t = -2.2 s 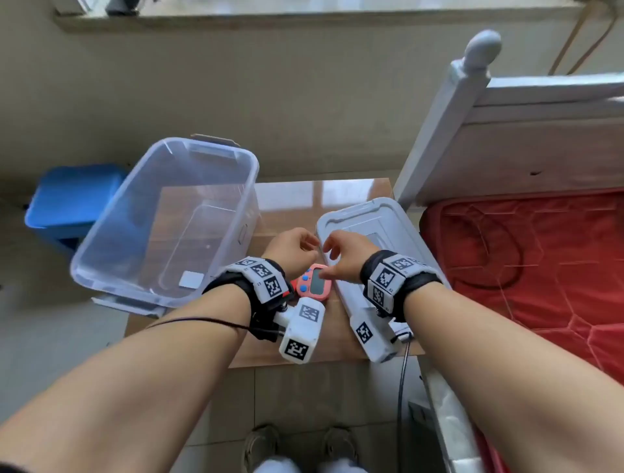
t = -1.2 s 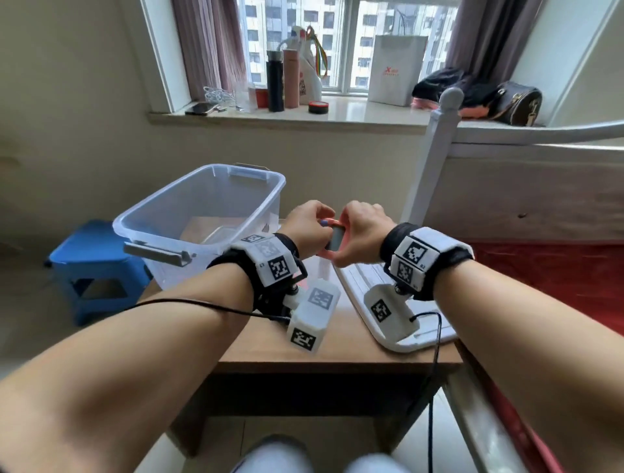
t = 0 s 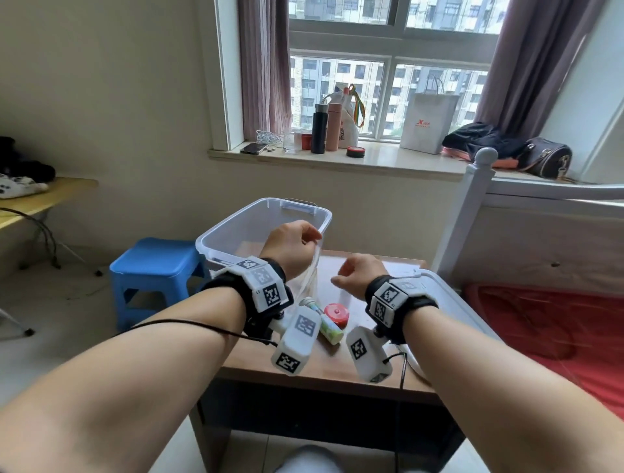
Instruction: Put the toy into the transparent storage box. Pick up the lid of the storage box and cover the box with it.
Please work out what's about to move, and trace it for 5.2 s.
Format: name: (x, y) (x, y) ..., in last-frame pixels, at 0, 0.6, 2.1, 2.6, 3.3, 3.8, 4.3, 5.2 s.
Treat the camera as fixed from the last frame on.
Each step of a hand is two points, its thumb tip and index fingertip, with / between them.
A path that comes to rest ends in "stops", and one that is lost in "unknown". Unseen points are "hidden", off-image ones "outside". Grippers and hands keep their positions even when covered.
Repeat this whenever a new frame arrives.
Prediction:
small green and white bottle: (325, 325) (327, 319) (250, 291) stops
round pink-red toy: (336, 314) (336, 314) (336, 314) (336, 313) (340, 262) (288, 227) (285, 245) (280, 271)
left hand: (312, 239)/(320, 237) (317, 306)/(320, 290) (287, 245)/(293, 243) (326, 296)/(327, 285) (328, 264)/(339, 258) (272, 229)/(280, 221) (310, 239)/(315, 225) (399, 318)/(390, 316)
right hand: (332, 278)/(337, 278) (325, 328)/(339, 327) (315, 248)/(312, 247) (332, 322)/(342, 292) (332, 267)/(338, 262) (286, 239)/(284, 224) (343, 257)/(341, 236) (484, 340)/(498, 342)

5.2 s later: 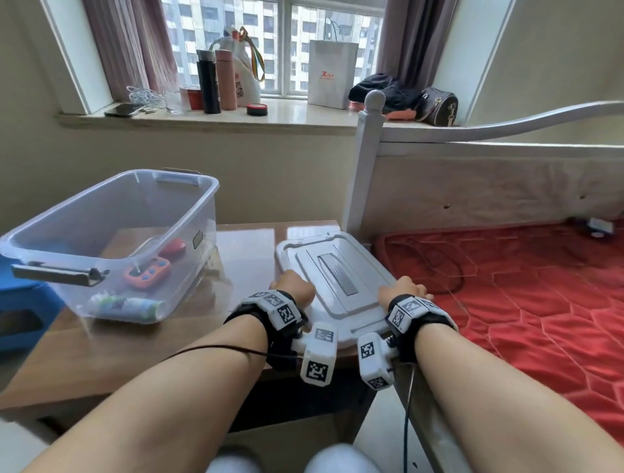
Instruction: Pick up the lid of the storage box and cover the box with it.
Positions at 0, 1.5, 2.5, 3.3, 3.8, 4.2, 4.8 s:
red toy timer with blue buttons: (147, 272) (147, 272) hidden (207, 286) (211, 282) stops
round pink-red toy: (173, 248) (173, 248) hidden (251, 270) (257, 273) (262, 278) (262, 278)
storage box lid with handle: (337, 276) outside outside (112, 223) (125, 215) (138, 218) (136, 221)
transparent storage box: (127, 244) (127, 244) (176, 266) (211, 277) (219, 274) (224, 276) (225, 277)
left hand: (305, 287)/(299, 286) (19, 221)/(46, 216) (111, 224)/(82, 245) (128, 236)/(139, 246) (137, 226)/(126, 246) (137, 241)/(135, 247) (135, 235)/(135, 246)
right hand: (388, 291)/(401, 290) (163, 226)/(183, 238) (189, 247)/(189, 261) (301, 201)/(303, 219) (295, 228)/(304, 233) (294, 221)/(304, 228) (304, 223)/(303, 228)

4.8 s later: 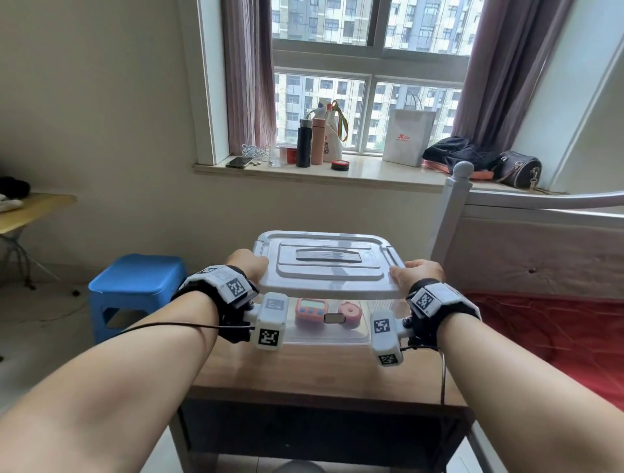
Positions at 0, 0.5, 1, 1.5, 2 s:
red toy timer with blue buttons: (311, 311) (311, 311) (311, 311) (317, 308) (322, 284)
round pink-red toy: (349, 313) (349, 313) (349, 313) (355, 312) (355, 289)
storage box lid with handle: (328, 258) (329, 258) (328, 258) (333, 255) (336, 237)
transparent storage box: (328, 307) (328, 307) (327, 309) (334, 302) (336, 278)
left hand: (260, 263)/(255, 271) (264, 257)/(258, 264) (272, 262)/(244, 254) (320, 289)/(286, 252) (323, 262)/(293, 236)
right hand: (395, 270)/(394, 274) (395, 270)/(397, 270) (395, 265)/(413, 265) (370, 276)/(396, 270) (369, 255)/(391, 254)

